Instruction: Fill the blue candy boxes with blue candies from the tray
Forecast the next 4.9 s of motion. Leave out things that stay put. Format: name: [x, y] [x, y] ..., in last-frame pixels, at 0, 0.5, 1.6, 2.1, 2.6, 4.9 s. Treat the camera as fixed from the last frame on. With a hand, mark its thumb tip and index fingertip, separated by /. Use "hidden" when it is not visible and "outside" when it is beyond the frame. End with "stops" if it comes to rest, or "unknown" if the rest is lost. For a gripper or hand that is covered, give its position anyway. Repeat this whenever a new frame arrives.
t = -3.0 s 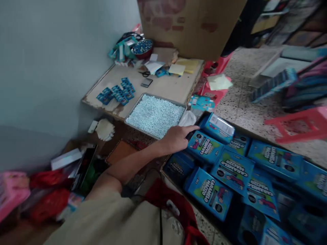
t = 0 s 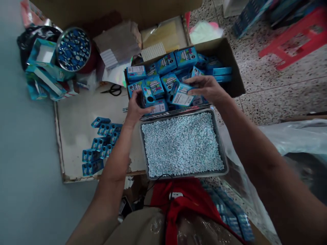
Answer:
blue candy box: [148, 97] [159, 136] [163, 159] [151, 173] hidden [169, 139]
blue candy box: [182, 95] [171, 135] [163, 162] [146, 185] hidden [170, 141]
left hand: [162, 109]/[149, 90] [155, 160]/[165, 120] [167, 171]/[156, 147] [154, 185]/[133, 162] unknown
right hand: [182, 97]/[179, 87] [171, 132]/[167, 129] [172, 171]/[174, 155] [174, 202]/[174, 197] [171, 167]/[168, 165] [183, 136]/[176, 123]

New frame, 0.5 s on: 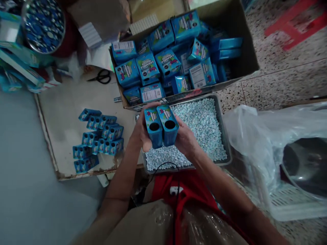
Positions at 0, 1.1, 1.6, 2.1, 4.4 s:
blue candy box: [153, 127] [160, 153] [148, 169] hidden [167, 131]
blue candy box: [168, 125] [160, 157] [142, 183] hidden [167, 133]
left hand: [149, 157]/[161, 108] [165, 166]/[152, 140] [152, 181]/[127, 158] unknown
right hand: [168, 121]/[164, 118] [171, 166]/[172, 148] [174, 196]/[174, 191] [169, 160]/[166, 158] [183, 126]/[174, 112]

